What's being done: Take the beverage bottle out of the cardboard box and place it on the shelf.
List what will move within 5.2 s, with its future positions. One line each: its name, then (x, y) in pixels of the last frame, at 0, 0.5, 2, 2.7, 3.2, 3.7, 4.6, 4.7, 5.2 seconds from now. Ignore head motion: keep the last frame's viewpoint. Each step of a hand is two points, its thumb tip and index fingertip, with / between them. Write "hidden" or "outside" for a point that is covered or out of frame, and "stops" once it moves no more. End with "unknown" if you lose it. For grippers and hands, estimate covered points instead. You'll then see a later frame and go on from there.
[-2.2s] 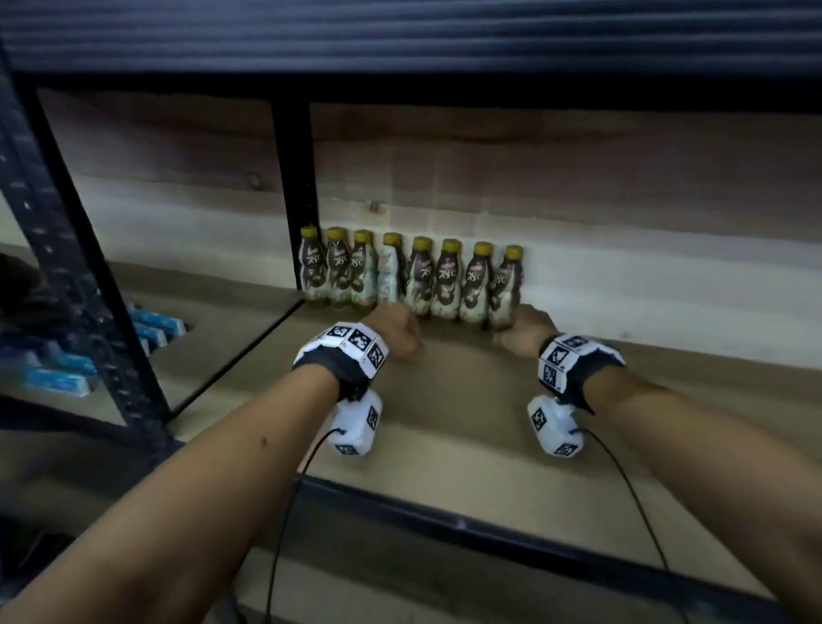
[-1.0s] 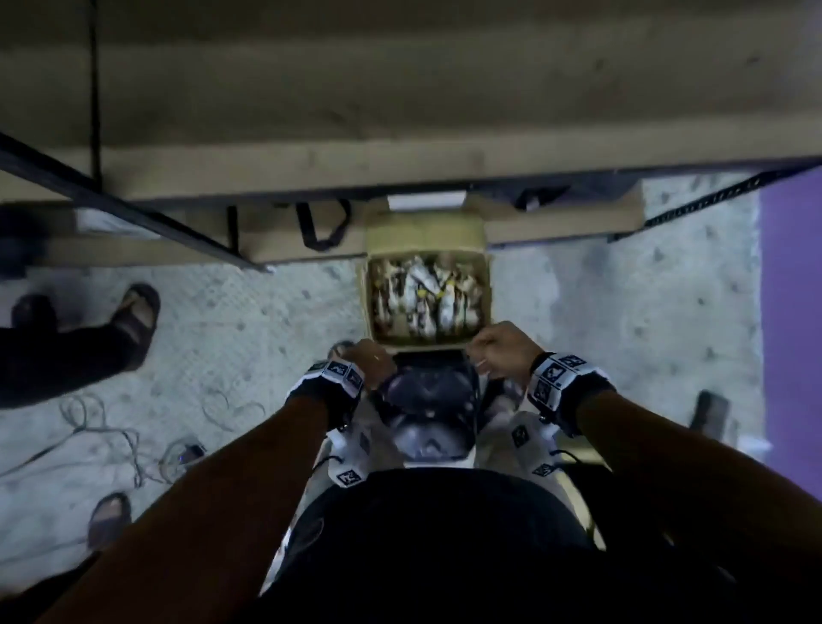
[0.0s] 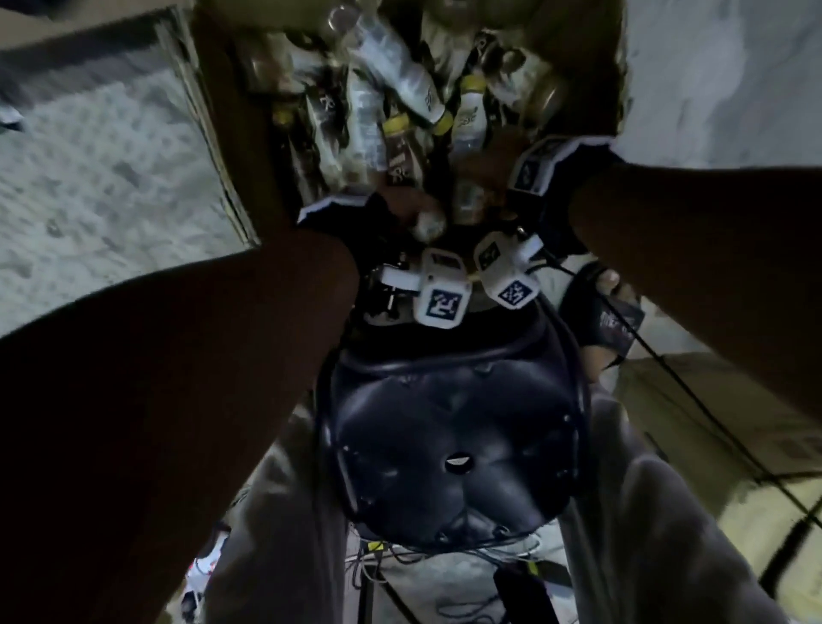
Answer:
yellow-capped coffee bottle: (392, 188) (374, 192) hidden hidden hidden hidden hidden hidden hidden

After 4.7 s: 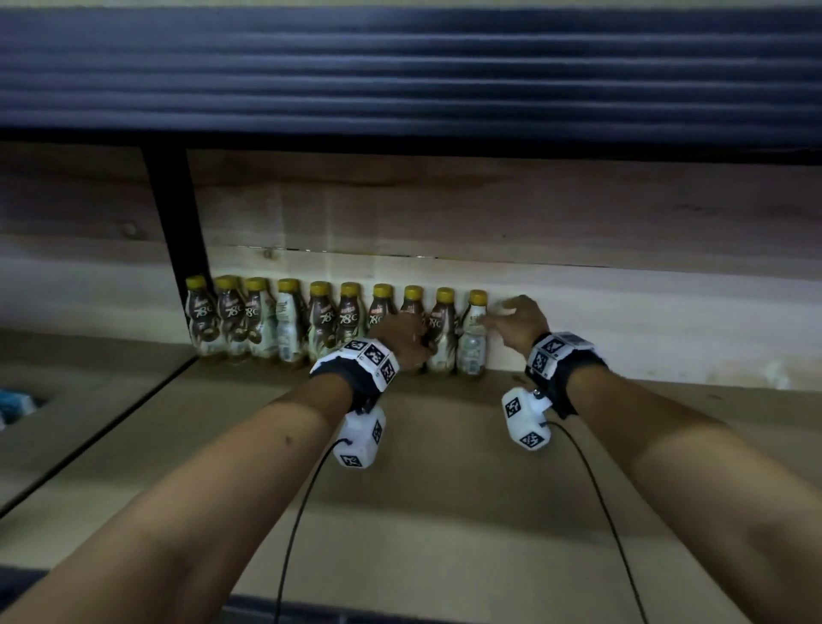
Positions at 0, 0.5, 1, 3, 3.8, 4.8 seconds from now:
left hand: (432, 348)/(421, 339) (391, 538)/(379, 529) outside outside outside outside
right hand: (477, 316)/(503, 306) (430, 519)/(426, 525) outside outside outside outside

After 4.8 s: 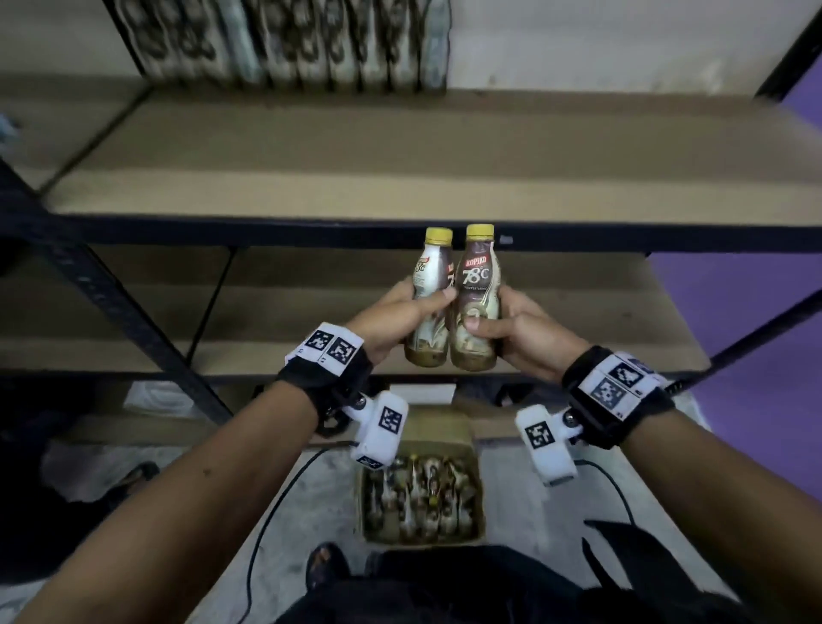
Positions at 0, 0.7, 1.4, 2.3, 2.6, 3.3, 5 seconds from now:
yellow-capped coffee bottle: (430, 297) (326, 106) (472, 19) (480, 19) (455, 18) stops
yellow-capped coffee bottle: (477, 297) (387, 107) (519, 37) (492, 27) stops
left hand: (454, 291)/(462, 286) (366, 107)/(352, 85) (497, 21)/(470, 18) (487, 11)/(473, 15) (444, 36)/(434, 25) (388, 312)/(386, 300) (387, 485)/(392, 491)
right hand: (463, 329)/(454, 291) (357, 112)/(360, 91) (504, 49)/(507, 40) (510, 30)/(525, 34) (479, 63)/(487, 54) (423, 295)/(425, 302) (449, 481)/(445, 485)

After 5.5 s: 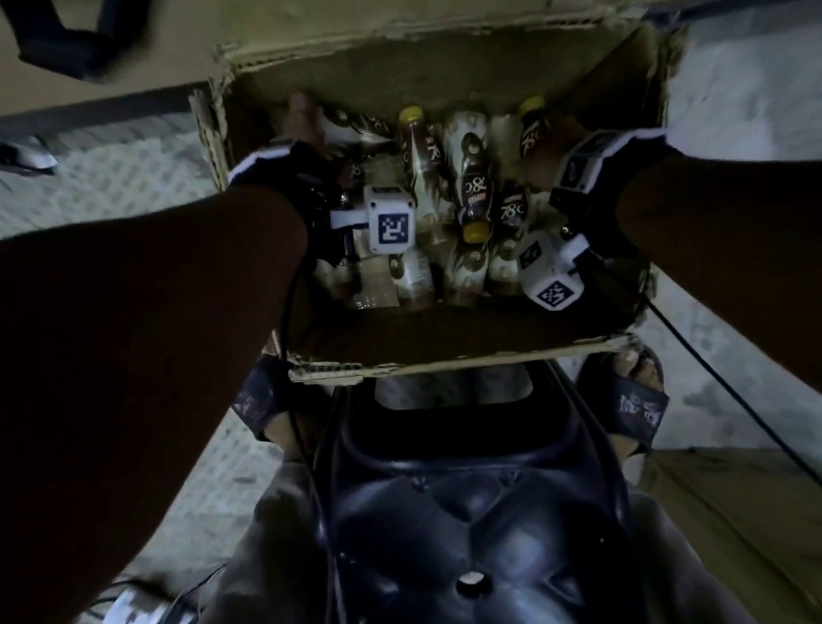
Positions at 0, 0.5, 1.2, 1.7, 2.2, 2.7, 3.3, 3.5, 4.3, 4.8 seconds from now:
yellow-capped coffee bottle: (353, 213) (384, 300) hidden hidden hidden hidden hidden hidden hidden hidden
yellow-capped coffee bottle: (536, 234) (533, 325) hidden hidden hidden hidden hidden hidden hidden hidden

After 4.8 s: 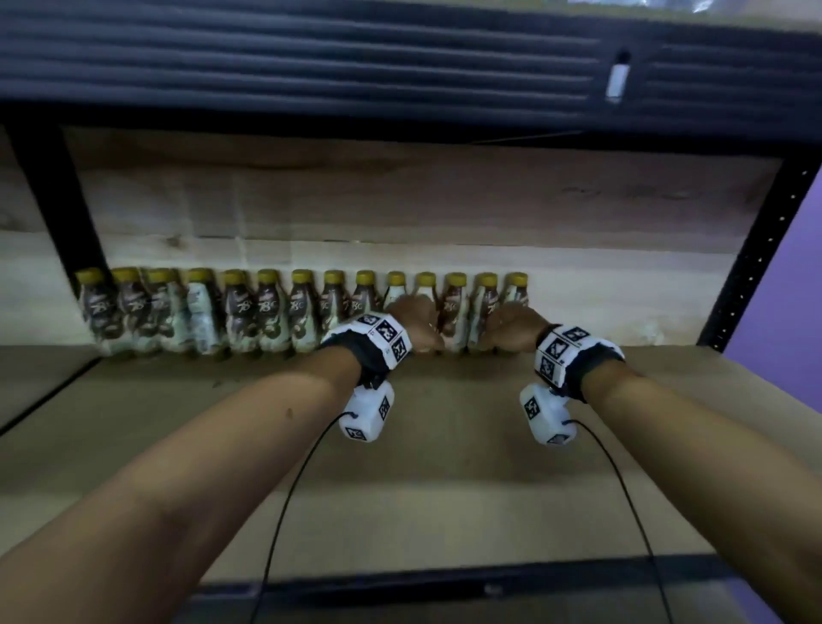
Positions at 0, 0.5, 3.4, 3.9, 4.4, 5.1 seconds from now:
left hand: (445, 343)/(429, 327) outside unknown
right hand: (477, 338)/(488, 335) (335, 583)/(336, 598) outside outside outside outside

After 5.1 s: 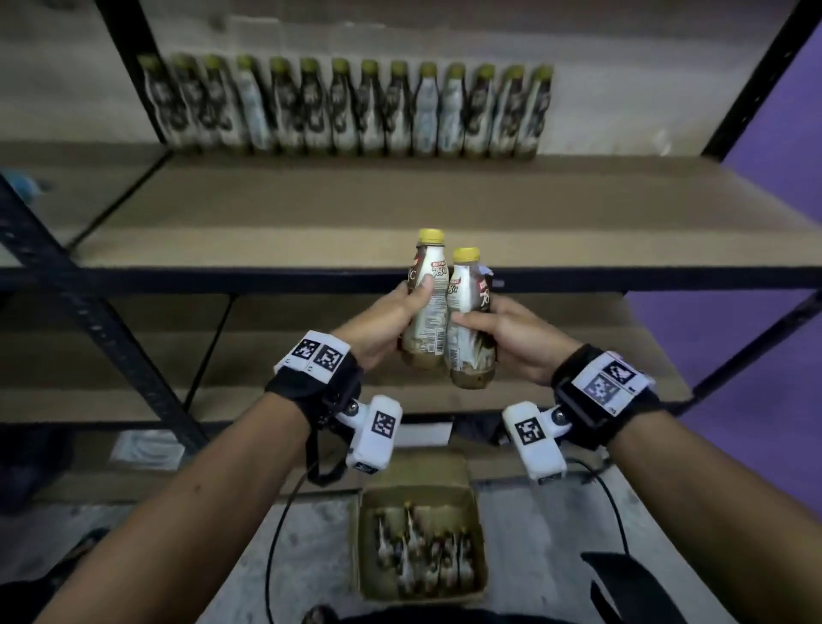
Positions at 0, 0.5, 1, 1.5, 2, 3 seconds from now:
yellow-capped coffee bottle: (426, 297) (278, 167) (433, 110) (604, 66) (600, 73) (538, 90)
yellow-capped coffee bottle: (469, 318) (344, 191) (473, 117) (623, 88) (611, 87) (563, 89)
left hand: (435, 277)/(449, 282) (371, 197)/(367, 176) (460, 162)/(450, 138) (581, 118)/(566, 107) (573, 115)/(558, 103) (373, 166)/(367, 167)
right hand: (449, 317)/(435, 306) (370, 223)/(370, 209) (463, 165)/(466, 147) (591, 132)/(597, 121) (578, 121)/(584, 117) (422, 162)/(442, 165)

